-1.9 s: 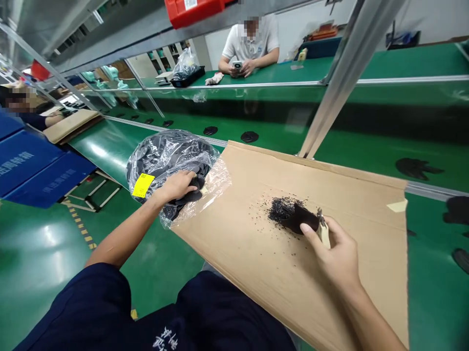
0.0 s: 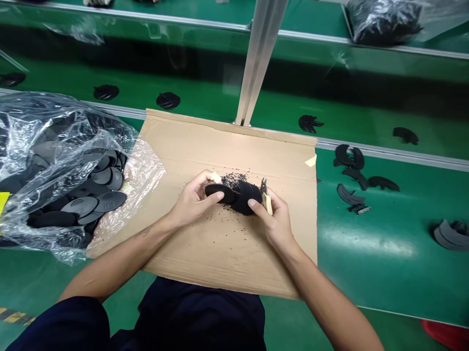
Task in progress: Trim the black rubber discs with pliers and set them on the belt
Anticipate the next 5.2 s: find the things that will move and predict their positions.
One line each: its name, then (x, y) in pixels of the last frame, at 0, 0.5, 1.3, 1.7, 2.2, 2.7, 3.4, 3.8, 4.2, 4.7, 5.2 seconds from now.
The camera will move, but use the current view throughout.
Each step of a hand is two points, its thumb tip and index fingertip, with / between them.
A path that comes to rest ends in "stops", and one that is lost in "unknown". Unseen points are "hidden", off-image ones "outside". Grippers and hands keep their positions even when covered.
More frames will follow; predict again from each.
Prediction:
pliers with cream handles: (266, 197) (260, 200) (259, 202) (258, 209) (254, 224) (253, 222) (249, 208) (248, 210) (251, 204) (257, 205) (248, 215)
black crescent piece: (248, 198) (245, 202) (242, 204) (240, 207) (237, 213) (236, 213) (229, 205) (228, 208) (229, 204) (228, 198) (233, 205)
black oval rubber disc: (220, 194) (227, 200) (230, 200) (231, 206) (228, 211) (226, 211) (220, 204) (220, 206) (220, 205) (218, 197) (225, 204)
left hand: (228, 191)/(219, 183) (230, 198)/(232, 179) (232, 197)/(234, 184) (232, 206)/(235, 202) (234, 215)/(241, 200) (234, 214)/(238, 206) (232, 209)/(233, 200) (234, 213)/(233, 202) (234, 211)/(235, 200) (225, 194)/(225, 187) (231, 205)/(235, 198)
right hand: (248, 195)/(249, 196) (240, 201)/(242, 199) (239, 204)/(238, 197) (240, 208)/(244, 200) (245, 215)/(241, 213) (242, 214)/(239, 212) (247, 205)/(241, 199) (246, 206)/(241, 201) (253, 201)/(244, 201) (244, 202)/(244, 196) (247, 208)/(239, 207)

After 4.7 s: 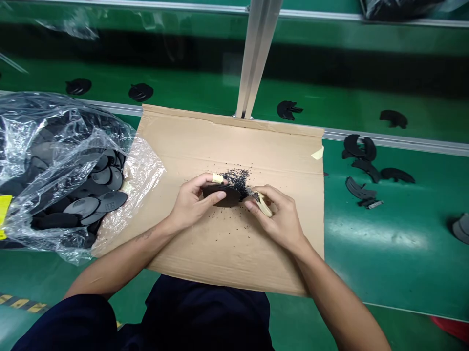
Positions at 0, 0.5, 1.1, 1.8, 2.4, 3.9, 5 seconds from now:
pliers with cream handles: (261, 203) (251, 213) (266, 217) (254, 207) (253, 199) (265, 198) (249, 207)
black crescent piece: (230, 196) (235, 203) (238, 204) (239, 211) (238, 214) (226, 112) (190, 86)
black oval rubber disc: (220, 195) (227, 202) (231, 202) (230, 209) (230, 211) (220, 113) (185, 86)
left hand: (227, 192)/(227, 184) (233, 203)/(237, 195) (226, 198)/(237, 192) (229, 205)/(231, 205) (234, 210)/(237, 209) (215, 112)/(223, 109) (217, 106)/(215, 115)
right hand: (247, 199)/(247, 194) (250, 205)/(242, 204) (252, 208)/(248, 205) (253, 200)/(245, 196) (259, 196)/(251, 193) (261, 193)/(254, 188) (253, 202)/(241, 196)

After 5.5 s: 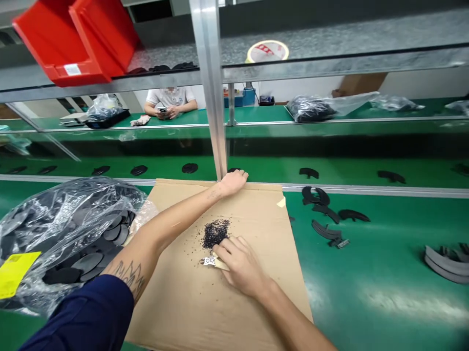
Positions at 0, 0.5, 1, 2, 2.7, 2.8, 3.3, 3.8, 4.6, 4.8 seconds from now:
pliers with cream handles: (215, 262) (215, 259) (237, 237) (231, 238) (229, 238) (229, 238) (230, 239) stops
black crescent piece: (234, 171) (247, 180) (211, 247) (206, 246) (211, 244) (211, 243) (206, 245) (208, 239) stops
black oval rubber disc: hidden hidden hidden (149, 220) (202, 252) (203, 253) (194, 236) (206, 243) stops
left hand: (242, 182)/(245, 179) (247, 176)/(250, 177) (208, 240)/(212, 237) (148, 221)/(146, 222) (212, 258)/(206, 248) (214, 264)/(209, 246) (191, 232)/(201, 233) (204, 239)/(198, 238) (205, 241)/(211, 235) (205, 240)/(210, 239)
right hand: (222, 258)/(214, 252) (223, 255)/(216, 248) (218, 238)/(221, 229) (212, 238)/(220, 236) (213, 240)/(221, 244) stops

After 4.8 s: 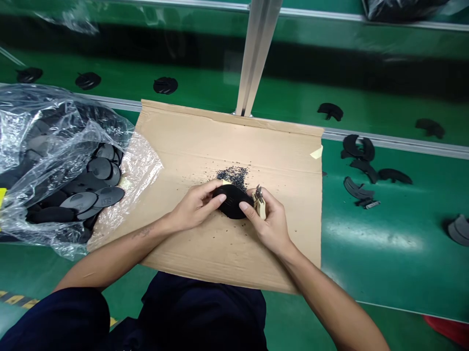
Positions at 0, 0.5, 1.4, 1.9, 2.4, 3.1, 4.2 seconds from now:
pliers with cream handles: (260, 202) (253, 206) (252, 205) (253, 212) (254, 224) (252, 225) (253, 217)
black crescent piece: (240, 203) (236, 209) (235, 210) (234, 205) (234, 212) (231, 214) (225, 221)
black oval rubber disc: (229, 199) (228, 207) (228, 207) (226, 202) (223, 209) (220, 211) (216, 224)
left hand: (226, 195)/(230, 193) (227, 204)/(237, 194) (224, 202)/(237, 191) (227, 205)/(236, 190) (228, 217)/(238, 199) (230, 218)/(238, 201) (222, 216)/(233, 212)
right hand: (240, 199)/(246, 200) (234, 206)/(238, 202) (232, 205)/(238, 204) (240, 206)/(237, 207) (244, 216)/(236, 213) (240, 216)/(233, 214) (235, 216)/(237, 211)

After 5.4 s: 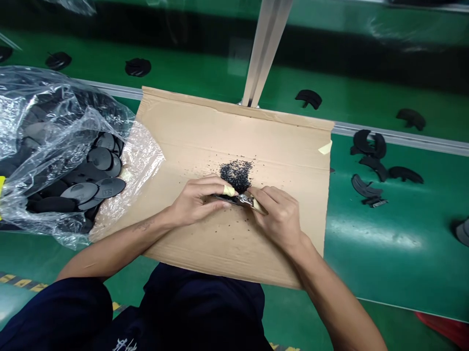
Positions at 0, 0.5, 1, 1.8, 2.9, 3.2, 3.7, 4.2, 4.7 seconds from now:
pliers with cream handles: (251, 202) (249, 195) (264, 195) (269, 200) (252, 202) (252, 203) (251, 202) (248, 205) (249, 206)
black crescent piece: (234, 200) (232, 197) (234, 189) (239, 200) (238, 204) (238, 208) (238, 207) (236, 209) (238, 212)
black oval rubber disc: (225, 198) (223, 197) (224, 185) (229, 194) (228, 199) (229, 203) (229, 202) (227, 204) (228, 208)
left hand: (233, 204)/(239, 195) (232, 199)/(240, 188) (227, 188)/(226, 177) (223, 190)/(235, 186) (225, 196)/(235, 192) (225, 197)/(236, 195) (226, 199)/(237, 195) (228, 200)/(236, 198) (228, 203)/(237, 201)
right hand: (250, 196)/(241, 191) (254, 191)/(248, 186) (250, 194)/(251, 177) (256, 194)/(251, 189) (252, 198)/(240, 187) stops

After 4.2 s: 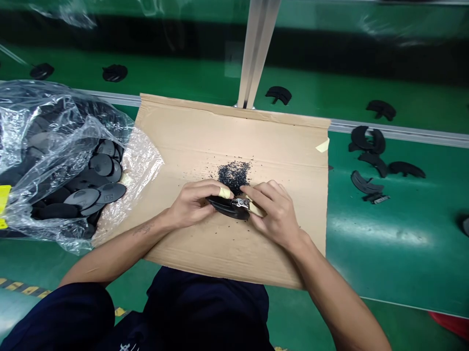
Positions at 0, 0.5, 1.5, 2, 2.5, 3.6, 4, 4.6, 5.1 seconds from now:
pliers with cream handles: (247, 205) (248, 206) (254, 199) (250, 198) (259, 193) (255, 211) (253, 204) (256, 202) (264, 195)
black crescent piece: (234, 210) (236, 212) (238, 212) (237, 207) (234, 196) (235, 184) (195, 87) (180, 77) (180, 77)
black oval rubber disc: (225, 205) (226, 208) (228, 209) (226, 206) (221, 196) (227, 183) (189, 86) (176, 77) (176, 77)
black crescent piece: (278, 94) (278, 94) (278, 94) (278, 94) (278, 94) (278, 94) (278, 94) (278, 94) (217, 100)
left hand: (226, 201)/(233, 198) (226, 204)/(234, 201) (228, 205)/(233, 201) (229, 201)/(236, 199) (225, 191)/(227, 190) (219, 178)/(226, 174) (183, 81)/(190, 82) (247, 92)/(244, 92) (203, 116)/(201, 120)
right hand: (246, 200)/(237, 187) (245, 200)/(238, 186) (253, 191)/(248, 188) (260, 189)/(245, 178) (259, 189)/(251, 180) (259, 197)/(247, 195) (263, 196)/(249, 193) (267, 196)/(254, 187) (257, 189)/(255, 167)

